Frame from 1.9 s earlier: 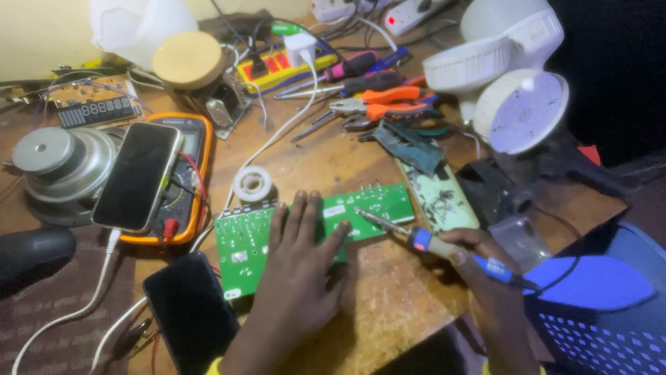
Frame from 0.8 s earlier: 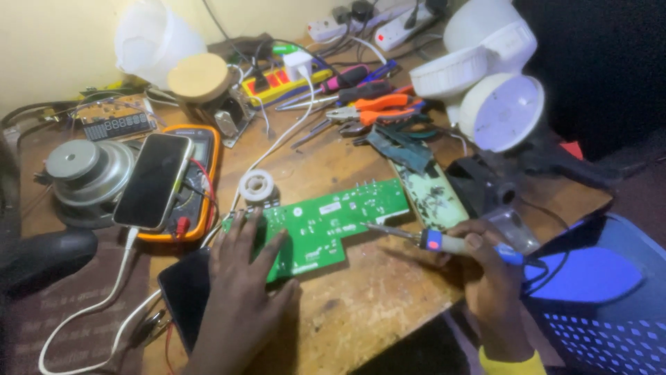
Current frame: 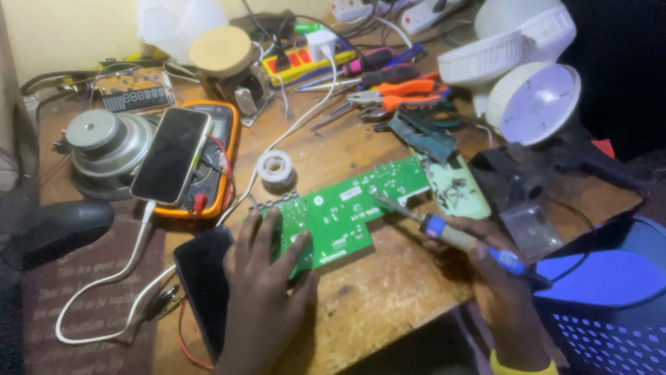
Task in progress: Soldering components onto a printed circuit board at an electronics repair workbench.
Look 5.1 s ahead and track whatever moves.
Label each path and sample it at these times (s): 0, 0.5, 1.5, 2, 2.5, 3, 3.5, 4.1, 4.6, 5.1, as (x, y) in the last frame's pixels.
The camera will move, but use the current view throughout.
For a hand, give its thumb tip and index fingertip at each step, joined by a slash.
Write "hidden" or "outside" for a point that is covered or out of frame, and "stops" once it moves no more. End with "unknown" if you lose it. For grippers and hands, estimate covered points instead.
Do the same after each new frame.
right hand: (473, 248)/(450, 221) (468, 227)/(463, 217) (459, 231)/(455, 219) stops

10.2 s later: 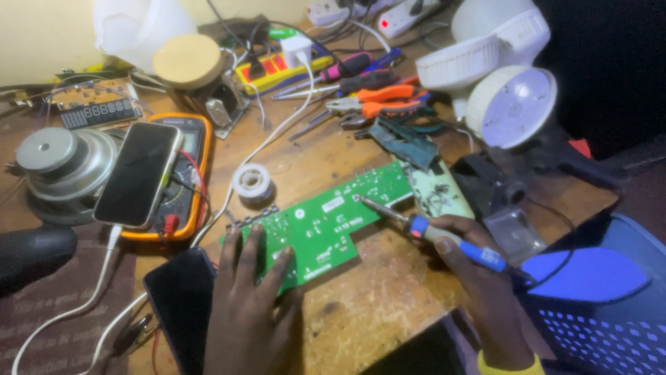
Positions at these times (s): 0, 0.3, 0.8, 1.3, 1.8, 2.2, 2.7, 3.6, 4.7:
blue soldering iron: (436, 235) (435, 237) (434, 236) (434, 235) (435, 235) (436, 236) (438, 237) (435, 236) (471, 237)
right hand: (440, 239)/(434, 224) (438, 241)/(434, 225) (438, 240)/(433, 224) (438, 240)/(433, 224) (441, 240)/(435, 223) (440, 240)/(435, 225) (442, 241)/(438, 225) (436, 240)/(433, 224) (482, 234)/(473, 226)

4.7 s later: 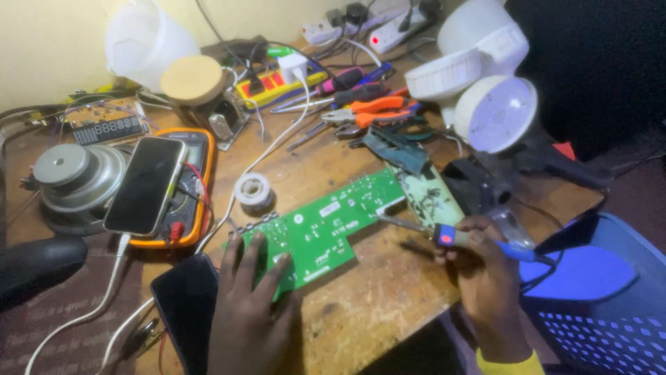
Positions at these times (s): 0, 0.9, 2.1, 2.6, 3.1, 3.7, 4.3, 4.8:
green printed circuit board: (313, 233) (309, 238) (319, 243) (314, 244) (308, 237) (333, 237) (329, 235) (337, 244)
blue soldering iron: (461, 239) (480, 231) (457, 237) (455, 246) (463, 251) (482, 263) (480, 252) (455, 248)
left hand: (295, 293)/(288, 256) (271, 279)/(263, 269) (282, 268)/(277, 252) (328, 300)/(320, 277) (319, 296)/(310, 277) (319, 298)/(315, 278) (284, 296)/(301, 259) (292, 263)/(290, 246)
right hand: (471, 235)/(462, 228) (502, 237)/(474, 207) (469, 230)/(448, 219) (470, 238)/(445, 234) (477, 239)/(454, 240) (497, 246)/(488, 255) (497, 236)/(476, 243) (468, 237)/(449, 237)

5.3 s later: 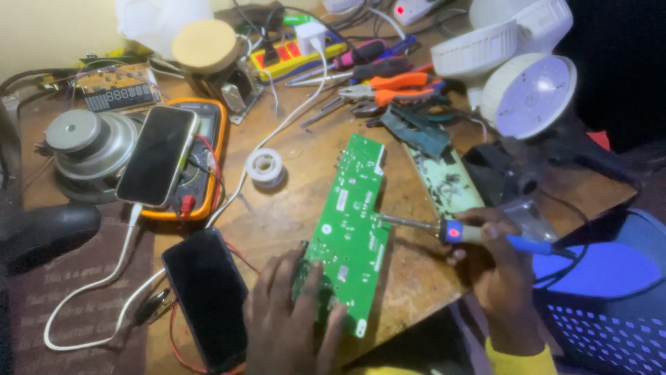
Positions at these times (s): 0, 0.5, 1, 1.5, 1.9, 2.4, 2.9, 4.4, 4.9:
green printed circuit board: (349, 231) (339, 222) (341, 215) stops
left hand: (342, 307)/(320, 264) (320, 309)/(325, 258) (340, 283)/(359, 242) (339, 282)/(356, 241) (338, 282)/(357, 242) (336, 283)/(355, 244) (342, 281)/(357, 243) (341, 280)/(357, 242) (337, 285)/(358, 244)
right hand: (487, 226)/(463, 218) (470, 230)/(464, 214) (461, 225)/(455, 213) (467, 226)/(457, 215) (464, 227)/(455, 220) (466, 226)/(456, 217) stops

